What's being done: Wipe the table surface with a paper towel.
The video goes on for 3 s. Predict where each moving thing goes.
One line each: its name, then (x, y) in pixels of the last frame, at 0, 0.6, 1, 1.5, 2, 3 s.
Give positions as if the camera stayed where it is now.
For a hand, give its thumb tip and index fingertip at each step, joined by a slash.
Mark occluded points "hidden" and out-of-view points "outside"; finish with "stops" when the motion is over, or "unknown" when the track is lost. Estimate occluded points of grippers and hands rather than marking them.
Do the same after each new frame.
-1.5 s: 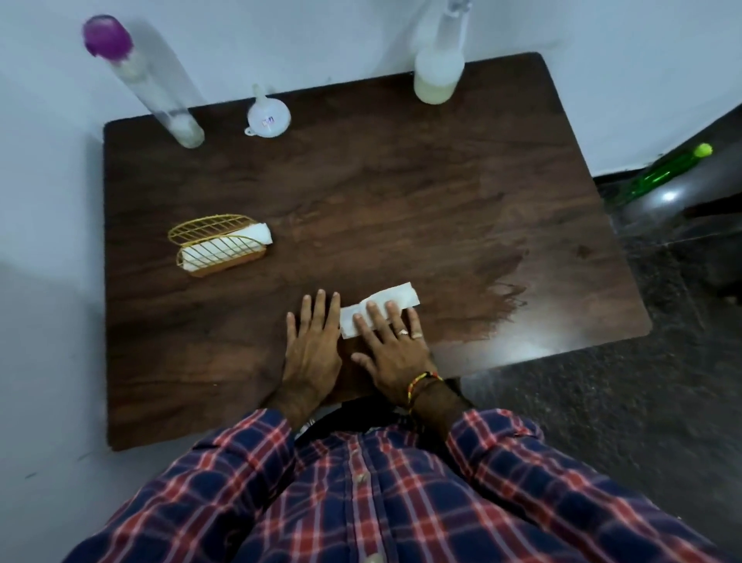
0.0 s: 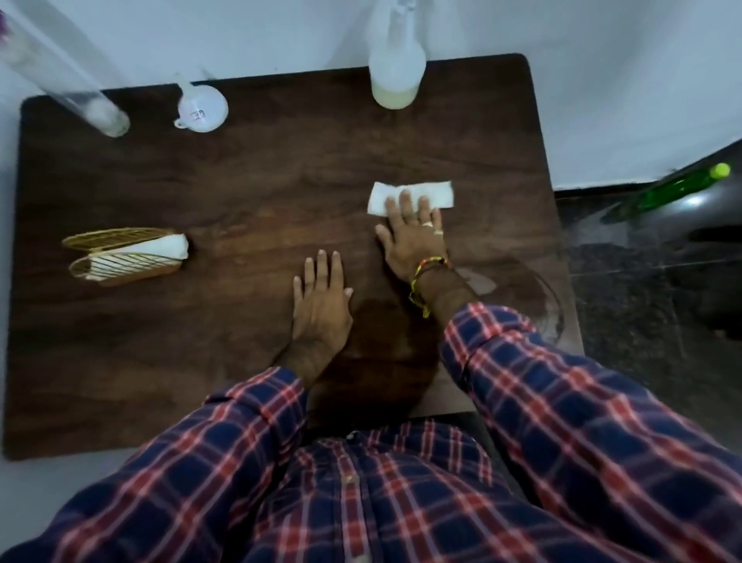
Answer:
folded white paper towel: (410, 197) (456, 291) (399, 323) (395, 325) (412, 344) (730, 298)
left hand: (346, 287)/(331, 253) (352, 324)/(348, 287) (320, 339)/(315, 299) (304, 350)/(299, 307) (328, 339)/(328, 292) (568, 271)/(548, 221)
right hand: (382, 230)/(394, 201) (413, 317)/(439, 288) (388, 332)/(410, 310) (418, 339)/(422, 339) (417, 336)/(430, 324) (721, 301)/(741, 284)

